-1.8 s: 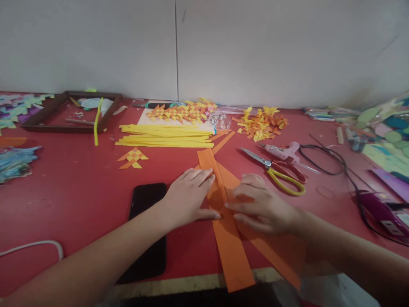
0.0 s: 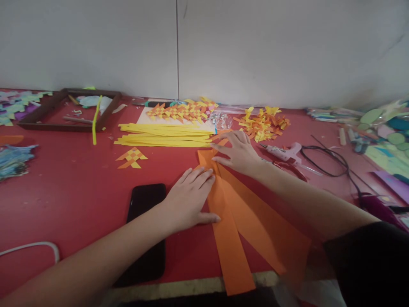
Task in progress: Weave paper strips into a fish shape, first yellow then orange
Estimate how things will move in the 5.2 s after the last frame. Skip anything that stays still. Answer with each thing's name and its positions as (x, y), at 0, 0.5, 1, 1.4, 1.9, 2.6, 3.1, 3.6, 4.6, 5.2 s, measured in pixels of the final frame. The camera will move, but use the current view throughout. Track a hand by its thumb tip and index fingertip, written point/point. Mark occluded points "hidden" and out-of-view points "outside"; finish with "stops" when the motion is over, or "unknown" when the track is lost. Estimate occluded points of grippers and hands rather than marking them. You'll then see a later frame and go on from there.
orange paper strip: (225, 220) (225, 221) (225, 223) (226, 228) (233, 210) (230, 232) (232, 235) (232, 235) (216, 204) (179, 164)
left hand: (221, 220)/(214, 177) (221, 220)/(214, 177) (212, 199)/(216, 178) (199, 181)/(205, 168) (197, 162)/(189, 154) (209, 177)/(204, 182) (208, 177)/(205, 183) (206, 172)/(206, 179) (213, 175)/(211, 173) (177, 143)/(170, 142)
right hand: (215, 157)/(212, 146) (227, 196)/(218, 173) (249, 267)/(219, 212) (208, 175)/(218, 170) (208, 175)/(215, 170) (210, 171)/(211, 171) (209, 175)/(211, 176) (209, 173)/(212, 175) (211, 174)/(213, 175) (208, 180)/(212, 181)

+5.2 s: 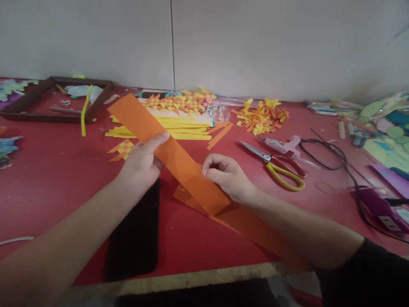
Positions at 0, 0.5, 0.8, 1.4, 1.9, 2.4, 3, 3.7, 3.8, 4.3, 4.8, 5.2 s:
orange paper strip: (173, 156) (158, 149) (173, 167) (207, 208) (213, 193) (216, 188) (222, 215) (230, 225) (230, 226) (223, 224) stops
left hand: (170, 133)/(163, 133) (142, 125)/(145, 122) (165, 136)/(168, 137) (206, 172)/(210, 170) (206, 175)/(205, 160) (205, 169)/(199, 154) (214, 184)/(211, 162) (207, 172)/(200, 173) (207, 174)/(201, 174) (206, 174)/(203, 179) (204, 170)/(201, 176) (199, 164)/(196, 170)
right hand: (203, 172)/(207, 174) (218, 173)/(222, 173) (233, 156)/(231, 160) (205, 156)/(195, 161) (206, 155)/(199, 158) (207, 154)/(193, 165) (209, 155)/(203, 151) (204, 167)/(209, 165) (203, 169)/(206, 167) (204, 174)/(207, 173) (203, 172)/(207, 173) (206, 166)/(209, 165)

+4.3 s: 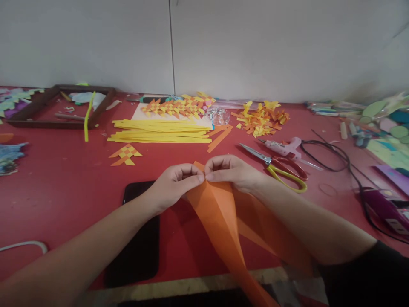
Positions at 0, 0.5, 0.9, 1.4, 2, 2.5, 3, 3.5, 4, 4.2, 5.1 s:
orange paper strip: (224, 229) (224, 229) (226, 229) (229, 224) (226, 225) (225, 225) (225, 223) (226, 221) (225, 217) (226, 214) (225, 205)
left hand: (207, 178)/(203, 182) (204, 174)/(201, 180) (199, 167)/(197, 174) (196, 162)/(194, 167) (196, 158)/(188, 166) (195, 157)/(187, 166) (190, 153)/(194, 157) (191, 155)/(194, 158) (194, 158)/(197, 156) (192, 156)/(195, 156) (194, 158)/(197, 161)
right hand: (204, 177)/(207, 177) (203, 176)/(207, 176) (206, 169)/(209, 169) (206, 167)/(205, 166) (208, 161)/(205, 156) (207, 161)/(205, 158) (207, 160)/(203, 156) (209, 155)/(205, 153) (206, 160)/(203, 156) (208, 156)/(206, 155) (209, 156)/(207, 153)

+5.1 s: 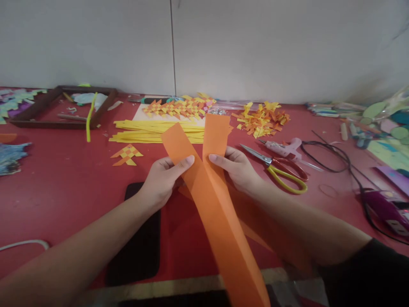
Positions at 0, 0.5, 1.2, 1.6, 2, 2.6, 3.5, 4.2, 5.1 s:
orange paper strip: (226, 205) (213, 200) (212, 182) (215, 182) (214, 168) (214, 164) (217, 153) (219, 148) (216, 143)
left hand: (194, 158)/(198, 161) (198, 165)/(199, 163) (202, 169)/(203, 167) (198, 165)/(198, 164) (196, 162)/(197, 162) (201, 166)/(200, 163) (196, 165)/(199, 167) (198, 167)/(201, 170) (201, 168)/(199, 172)

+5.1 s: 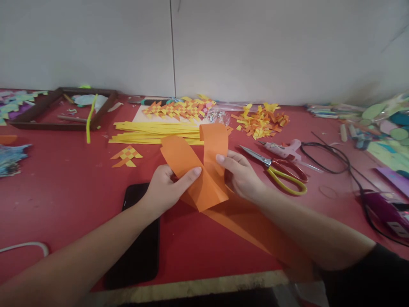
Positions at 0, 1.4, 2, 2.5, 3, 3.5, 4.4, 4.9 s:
orange paper strip: (215, 145) (221, 140) (228, 131) (212, 156) (212, 178) (232, 189) (217, 176) (240, 172)
orange paper strip: (181, 158) (187, 163) (196, 168) (192, 156) (185, 156) (182, 162) stops
left hand: (201, 170)/(198, 174) (204, 169)/(193, 183) (211, 178)/(205, 196) (213, 211)/(219, 200) (208, 204)/(209, 192) (197, 208)/(198, 190) (186, 179)/(188, 166) (194, 185)/(200, 182)
right hand: (214, 157)/(209, 159) (216, 150)/(215, 145) (228, 138)/(227, 134) (212, 153)/(211, 156) (218, 181)/(217, 184) (241, 173)/(247, 190) unknown

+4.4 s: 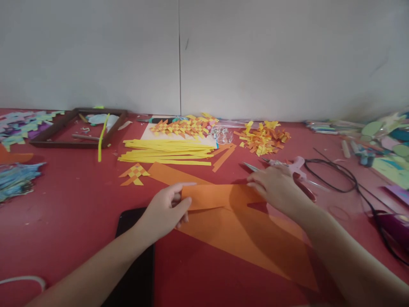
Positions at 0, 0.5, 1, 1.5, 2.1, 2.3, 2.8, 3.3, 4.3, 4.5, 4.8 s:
orange paper strip: (224, 196) (247, 193) (256, 207) (259, 209) (242, 181) (254, 193) (263, 201) (251, 189) (275, 190) stops
left hand: (193, 200)/(194, 185) (202, 206)/(206, 202) (203, 210)/(208, 205) (209, 217)/(209, 200) (201, 200)/(197, 204) (203, 201)/(196, 203) (205, 202)/(196, 203) (211, 212)/(202, 194) (213, 213)/(206, 204) (213, 211)/(205, 216) (211, 208)/(203, 217)

